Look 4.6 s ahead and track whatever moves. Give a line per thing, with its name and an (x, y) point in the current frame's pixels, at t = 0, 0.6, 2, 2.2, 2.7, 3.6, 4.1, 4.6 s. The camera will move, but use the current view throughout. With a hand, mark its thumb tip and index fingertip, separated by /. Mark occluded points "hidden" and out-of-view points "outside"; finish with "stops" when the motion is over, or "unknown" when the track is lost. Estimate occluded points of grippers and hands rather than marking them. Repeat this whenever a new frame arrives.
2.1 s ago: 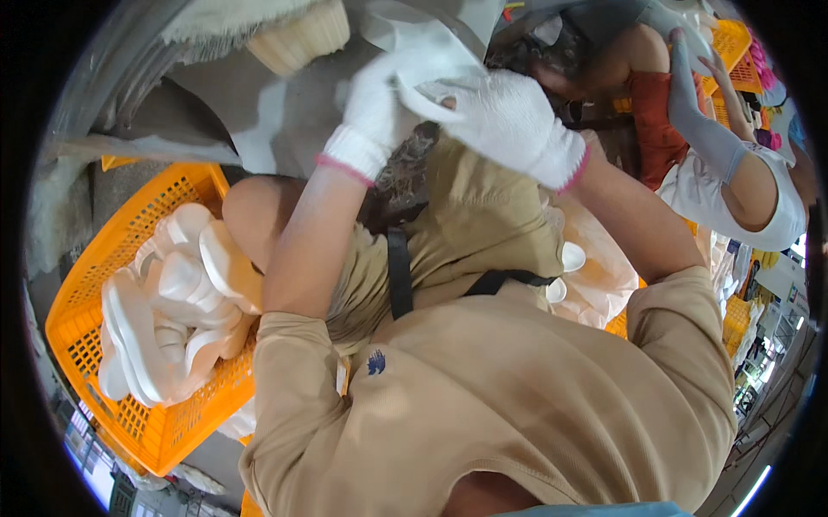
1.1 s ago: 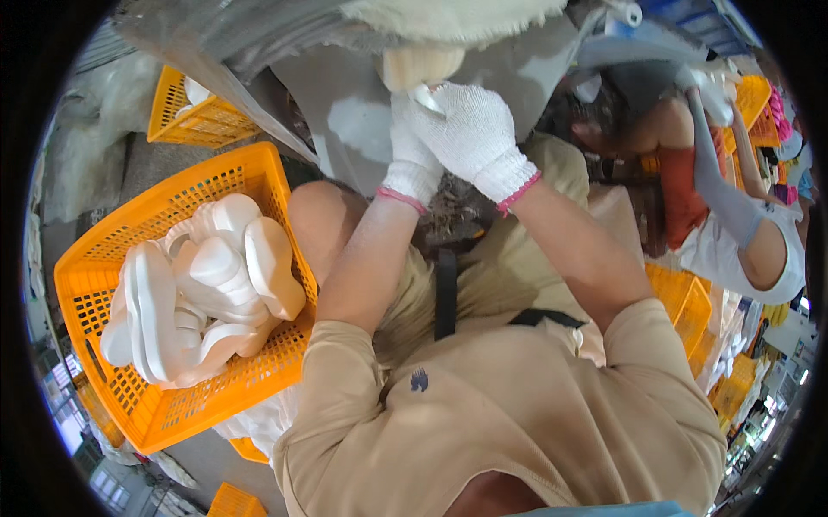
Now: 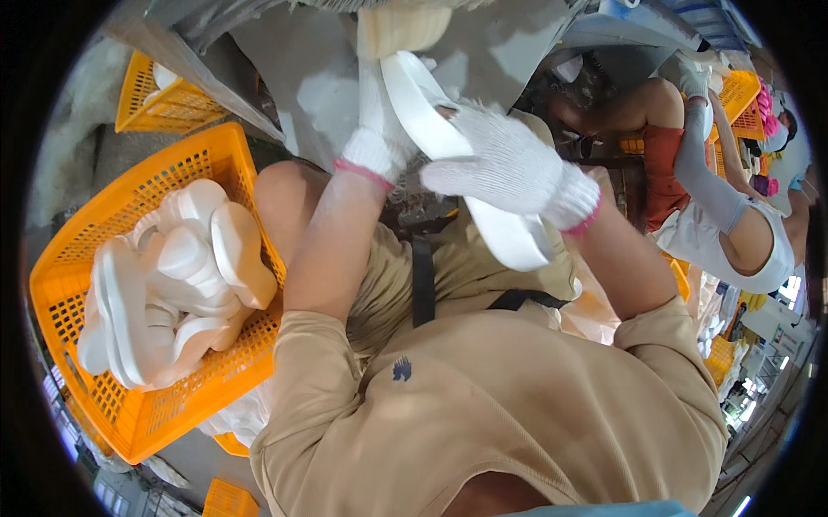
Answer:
white shoe sole: (459, 158) (422, 134) (434, 122) (434, 116) (471, 148) hidden hidden hidden
white shoe sole: (129, 310) (129, 310) (129, 310) (129, 310) (129, 310) (122, 308) (442, 262) (548, 103)
left hand: (371, 55)/(426, 61) (380, 68)/(417, 62) (353, 62)/(382, 53) (368, 62)/(417, 58) (378, 70)/(411, 56) (148, 314)/(135, 309) (315, 225)/(380, 198) (483, 47)/(492, 36)
right hand: (439, 183)/(442, 136) (434, 199)/(450, 161) (381, 116)/(408, 86) (439, 187)/(452, 148) (533, 183)/(524, 167) (578, 194)/(583, 176) (547, 161)/(536, 128) (581, 176)/(594, 136)

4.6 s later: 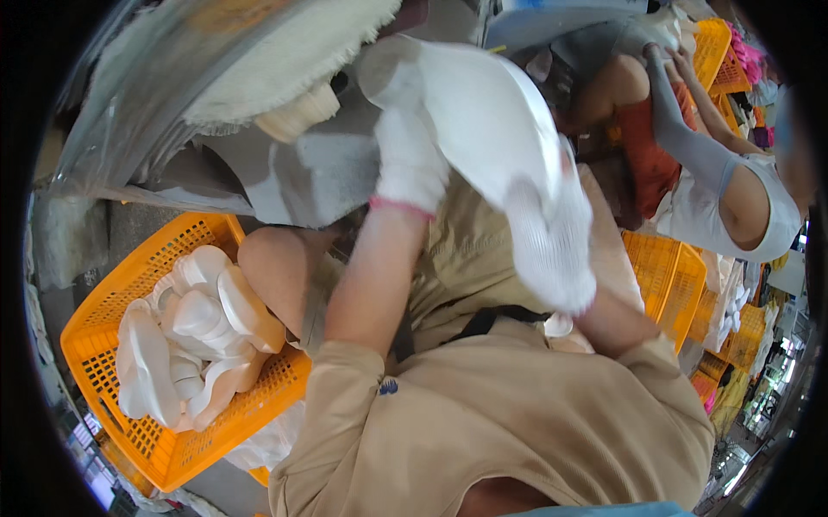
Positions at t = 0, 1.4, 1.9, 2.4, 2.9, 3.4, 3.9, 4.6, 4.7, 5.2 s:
white shoe sole: (476, 119) (369, 97) (412, 94) (352, 135) (400, 181) (401, 201) (379, 183) (341, 129) (344, 134) (359, 136)
left hand: (410, 79)/(422, 64) (349, 110)/(329, 116) (422, 110)/(430, 103) (326, 117)/(356, 110) (313, 114)/(346, 94) (321, 110)/(368, 95) (328, 121)/(368, 102) (317, 125)/(336, 104) (320, 125)/(340, 104) (324, 102)/(348, 96)
right hand: (514, 185)/(523, 140) (400, 61)/(418, 59) (457, 160)/(438, 138) (345, 169)/(366, 152) (328, 160)/(358, 149) (362, 225)/(364, 188) (397, 249)/(402, 211) (309, 155)/(337, 127) (312, 148)/(339, 115) (354, 179)/(366, 163)

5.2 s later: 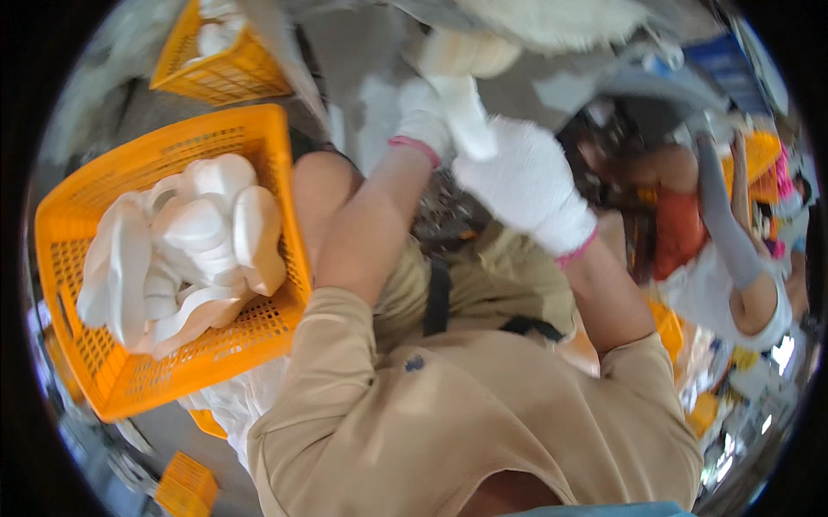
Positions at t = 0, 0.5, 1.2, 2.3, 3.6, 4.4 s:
white shoe sole: (462, 110) (499, 165) (488, 163) (568, 200) hidden hidden
white shoe sole: (259, 240) (259, 240) (259, 240) (259, 240) (257, 236) (576, 164)
left hand: (424, 62)/(448, 67) (418, 72)/(457, 67) (418, 87)/(444, 82) (410, 186)/(390, 154) (273, 235)/(248, 236) (540, 113)/(537, 94)
right hand: (461, 149)/(473, 138) (535, 205)/(533, 189) (504, 235)/(525, 205) (586, 208)/(589, 170) (612, 277)/(620, 264) (611, 243)/(627, 212)

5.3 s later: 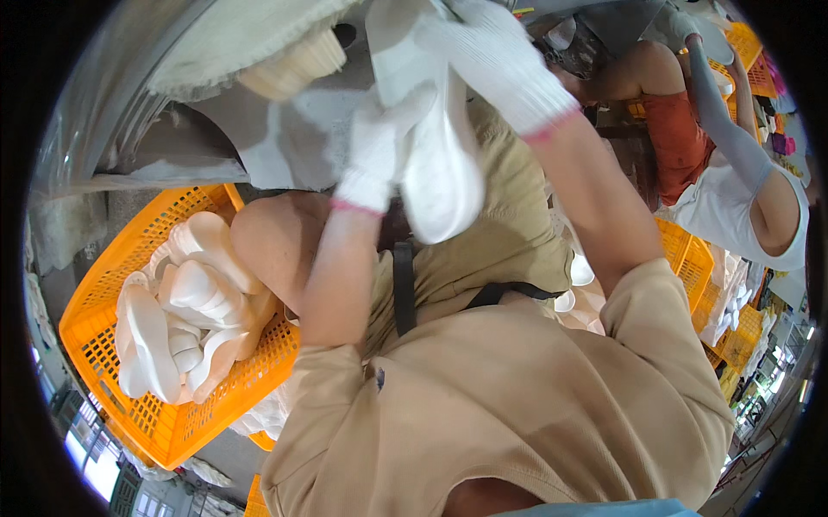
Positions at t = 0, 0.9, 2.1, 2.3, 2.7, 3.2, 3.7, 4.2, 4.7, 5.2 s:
white shoe sole: (424, 116) (427, 73) (338, 97) (347, 100) (354, 145) (331, 101) (329, 101) (379, 170) (346, 105) (428, 168)
left hand: (425, 89)/(420, 72) (421, 48)/(422, 51) (350, 80)/(335, 76) (339, 71)/(351, 67) (303, 71)/(355, 59) (293, 80)/(334, 53) (312, 80)/(328, 65) (327, 82)/(347, 72) (310, 71)/(359, 49) (316, 102)/(365, 69)
right hand: (427, 28)/(442, 27) (444, 126)/(451, 65) (342, 122)/(359, 110) (321, 101)/(345, 92) (302, 163)/(294, 149) (330, 146)/(340, 106) (302, 126)/(334, 101) (331, 166)/(334, 135) (375, 136)/(384, 119) (496, 228)/(484, 198)

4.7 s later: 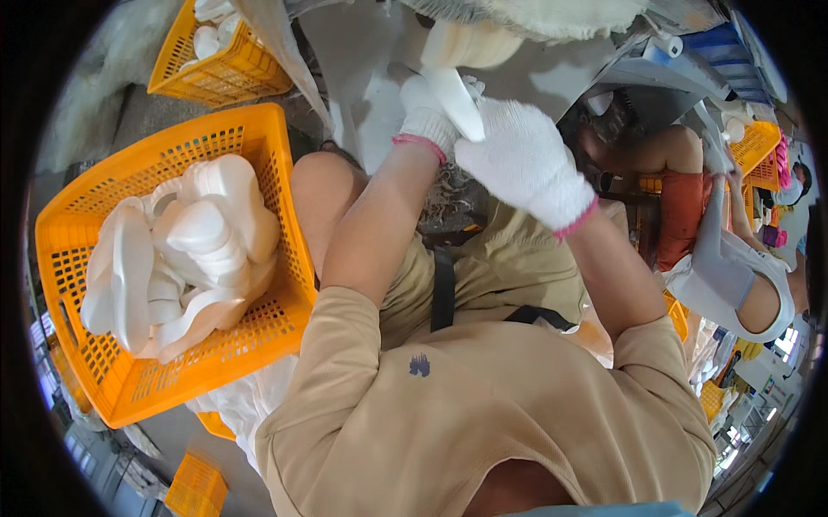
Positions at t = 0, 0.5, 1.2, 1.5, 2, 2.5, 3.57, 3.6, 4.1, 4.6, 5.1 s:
white shoe sole: (453, 101) (513, 179) hidden hidden hidden hidden hidden hidden hidden hidden hidden
stack of white shoe soles: (207, 239) (207, 239) (214, 235) (208, 223) (217, 206) (230, 277) stops
white shoe sole: hidden hidden hidden (199, 269) (211, 249) (203, 275) (558, 182) (546, 182) (506, 64) (491, 119) (523, 58)
left hand: (403, 60)/(453, 58) (420, 87)/(469, 77) (165, 226)/(177, 242) (213, 209)/(190, 227) (196, 224)/(175, 219) (218, 255)/(189, 261) (506, 158)/(505, 136) (508, 136)/(511, 128) (464, 50)/(461, 47) (483, 127)/(475, 105) (497, 36)/(501, 44)
right hand: (475, 137)/(482, 126) (548, 248)/(536, 222) (606, 255)/(612, 238) (585, 227)/(583, 217) (582, 224)/(577, 217) (580, 229)/(577, 224) (623, 220)/(617, 203) (620, 229)/(617, 209) (560, 89)/(562, 86) (542, 47)/(542, 54) (568, 84)/(575, 83)

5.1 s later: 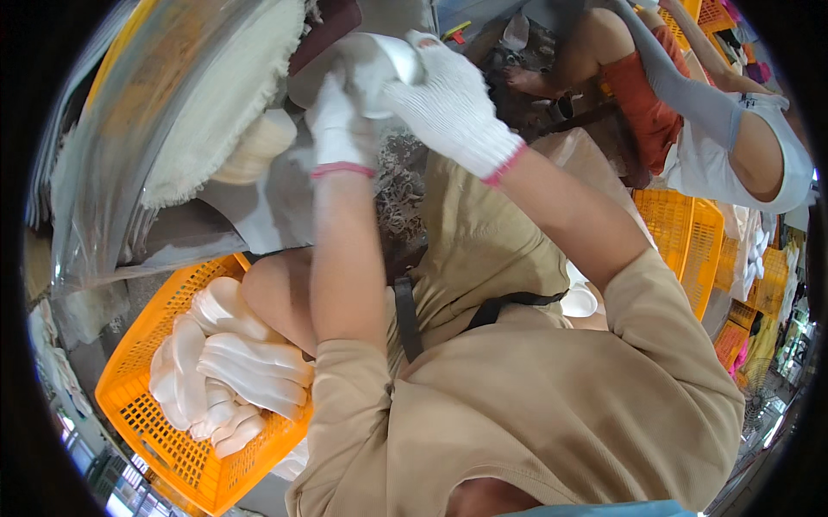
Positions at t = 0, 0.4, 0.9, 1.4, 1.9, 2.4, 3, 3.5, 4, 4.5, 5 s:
white shoe sole: (360, 72) (388, 147) (347, 192) (319, 139) (373, 191) (346, 190) (362, 197) (378, 195) (343, 162) (468, 238) (351, 197)
left hand: (331, 66)/(350, 63) (369, 136)/(369, 141) (279, 159)/(329, 125) (322, 134)/(317, 129) (282, 148)/(301, 122) (287, 145)/(326, 130) (298, 154)/(316, 136) (286, 153)/(320, 130) (282, 133)/(304, 108) (411, 190)/(378, 141) (274, 170)/(288, 143)
right hand: (392, 79)/(415, 62) (358, 68)/(381, 53) (366, 233)/(339, 215) (301, 174)/(315, 166) (294, 184)/(306, 153) (347, 262)/(357, 237) (314, 224)/(320, 188) (423, 268)/(424, 234) (325, 163)/(316, 146) (478, 227)/(456, 214) (354, 232)/(357, 202)

